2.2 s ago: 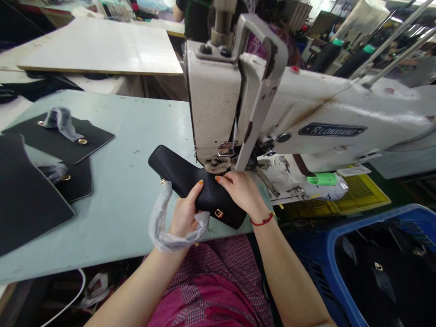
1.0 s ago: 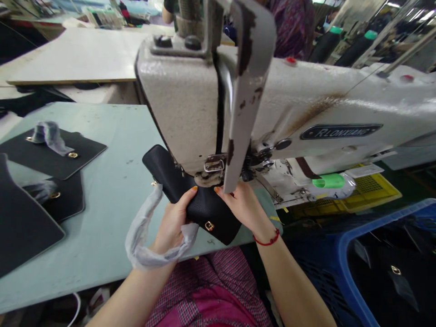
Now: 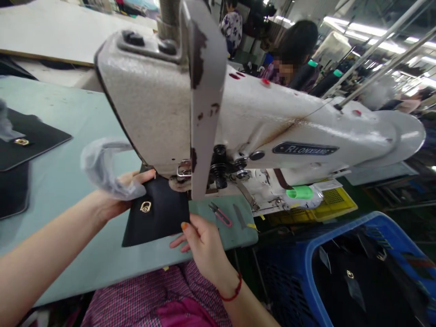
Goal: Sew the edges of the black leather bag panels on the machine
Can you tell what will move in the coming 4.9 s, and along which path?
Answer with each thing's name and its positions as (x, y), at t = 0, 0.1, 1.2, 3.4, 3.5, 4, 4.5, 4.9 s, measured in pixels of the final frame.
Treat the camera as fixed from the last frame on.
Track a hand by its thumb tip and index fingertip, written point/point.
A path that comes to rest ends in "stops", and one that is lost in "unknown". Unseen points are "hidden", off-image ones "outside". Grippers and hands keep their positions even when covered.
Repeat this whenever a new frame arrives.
black leather panel with wrapped handle: (158, 202) (152, 208) (157, 210) (129, 210) (130, 210) (130, 211) (132, 227) (132, 222)
left hand: (146, 174)/(154, 172) (128, 196)/(145, 191) unknown
right hand: (182, 221)/(172, 219) (182, 222)/(172, 226) (184, 223)/(180, 241) (194, 210)/(188, 222) (198, 209)/(193, 219) (174, 195)/(183, 215) (182, 198)/(192, 214) (185, 202)/(196, 217)

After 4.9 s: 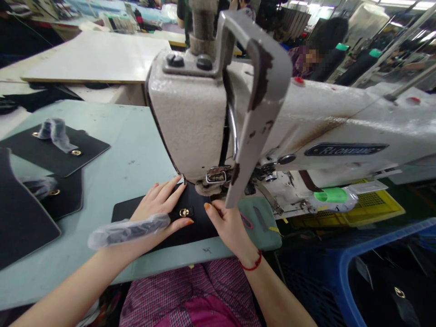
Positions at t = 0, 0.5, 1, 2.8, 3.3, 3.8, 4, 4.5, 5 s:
black leather panel with wrapped handle: (162, 223) (140, 224) (143, 215) (137, 206) (135, 203) (135, 200) (135, 199) (134, 202) (139, 209)
left hand: (190, 221)/(188, 190) (175, 220)/(180, 208) (179, 210)/(180, 201) (179, 211)/(177, 217) (200, 196)/(196, 208) unknown
right hand: (207, 204)/(219, 220) (208, 213)/(217, 229) (207, 203)/(216, 219) (204, 191)/(196, 208) (208, 203)/(200, 217) (207, 226)/(201, 241) (207, 227)/(200, 242) stops

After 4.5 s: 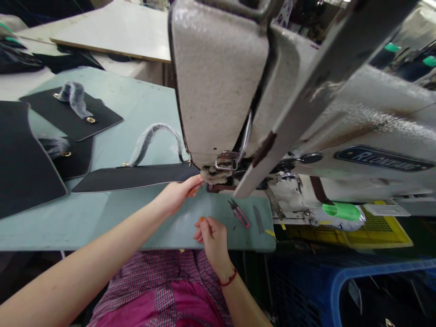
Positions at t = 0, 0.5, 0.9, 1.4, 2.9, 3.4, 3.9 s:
black leather panel with wrapped handle: (138, 176) (141, 184) (144, 197) (151, 228) (143, 233) (169, 259) (171, 262)
left hand: (203, 179)/(193, 190) (203, 177)/(196, 189) (204, 178)/(199, 190) (204, 181)/(211, 193) unknown
right hand: (203, 218)/(195, 229) (204, 219)/(195, 230) (204, 218)/(196, 232) (205, 222)/(202, 234) (195, 187)/(190, 203) (202, 193)/(206, 210) (203, 193)/(207, 210)

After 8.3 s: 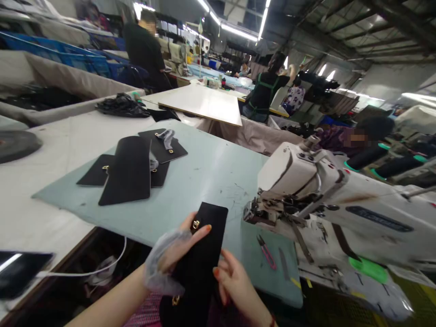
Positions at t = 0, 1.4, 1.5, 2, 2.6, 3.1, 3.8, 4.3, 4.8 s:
black leather panel with wrapped handle: (198, 263) (246, 179) stops
black leather panel with wrapped handle: (128, 170) (160, 240) (167, 238) (183, 254) (204, 252) (198, 277) (206, 261) (213, 262) (222, 263)
left hand: (203, 230)/(204, 212) (131, 207)/(134, 200) (142, 209)/(143, 203) (162, 214)/(161, 215) (183, 273)/(187, 250) (175, 250)/(187, 236) (159, 240)/(187, 230) (190, 255)/(198, 241) (192, 278)/(206, 280)
right hand: (221, 262)/(218, 255) (234, 241)/(230, 230) (236, 243)/(231, 236) (235, 264)/(231, 274) (201, 267)/(191, 254) (210, 239)/(209, 230) (176, 275)/(190, 241) (206, 259)/(195, 251) (222, 287)/(208, 281)

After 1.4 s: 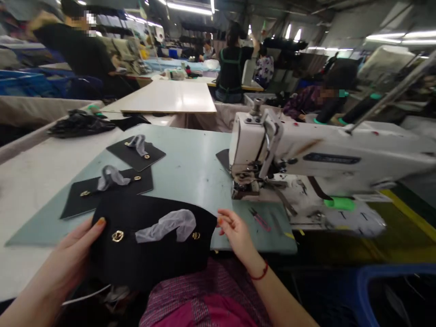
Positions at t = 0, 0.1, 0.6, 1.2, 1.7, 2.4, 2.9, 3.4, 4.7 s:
black leather panel with wrapped handle: (151, 241) (158, 237) (178, 245) (191, 237) (187, 259) (198, 244) (202, 242) (202, 239) (235, 287)
left hand: (108, 220)/(113, 213) (123, 219)/(125, 213) (148, 217)/(149, 219) (171, 260)/(177, 241) (160, 243)/(173, 229) (145, 240)/(175, 224) (180, 244)/(188, 230) (179, 261)/(193, 258) (179, 284)/(197, 266)
right hand: (221, 219)/(218, 211) (223, 221)/(220, 216) (223, 238)/(225, 247) (181, 249)/(173, 242) (192, 224)/(191, 216) (170, 264)/(176, 232) (193, 242)/(183, 238) (205, 258)/(191, 258) (267, 252)/(255, 264)

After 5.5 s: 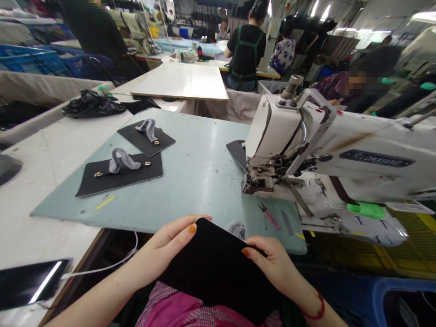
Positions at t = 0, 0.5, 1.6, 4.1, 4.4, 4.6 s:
black leather panel with wrapped handle: (218, 270) (224, 269) (223, 272) (206, 224) (210, 227) (215, 206)
left hand: (195, 225)/(208, 220) (200, 225)/(202, 212) (201, 223)/(198, 233) (211, 263)/(219, 250) (197, 260)/(199, 252) (215, 228)/(219, 228)
right hand: (243, 247)/(241, 256) (249, 258)/(244, 259) (249, 259)/(245, 267) (223, 240)/(216, 238) (226, 248)/(219, 250) (233, 224)/(224, 230)

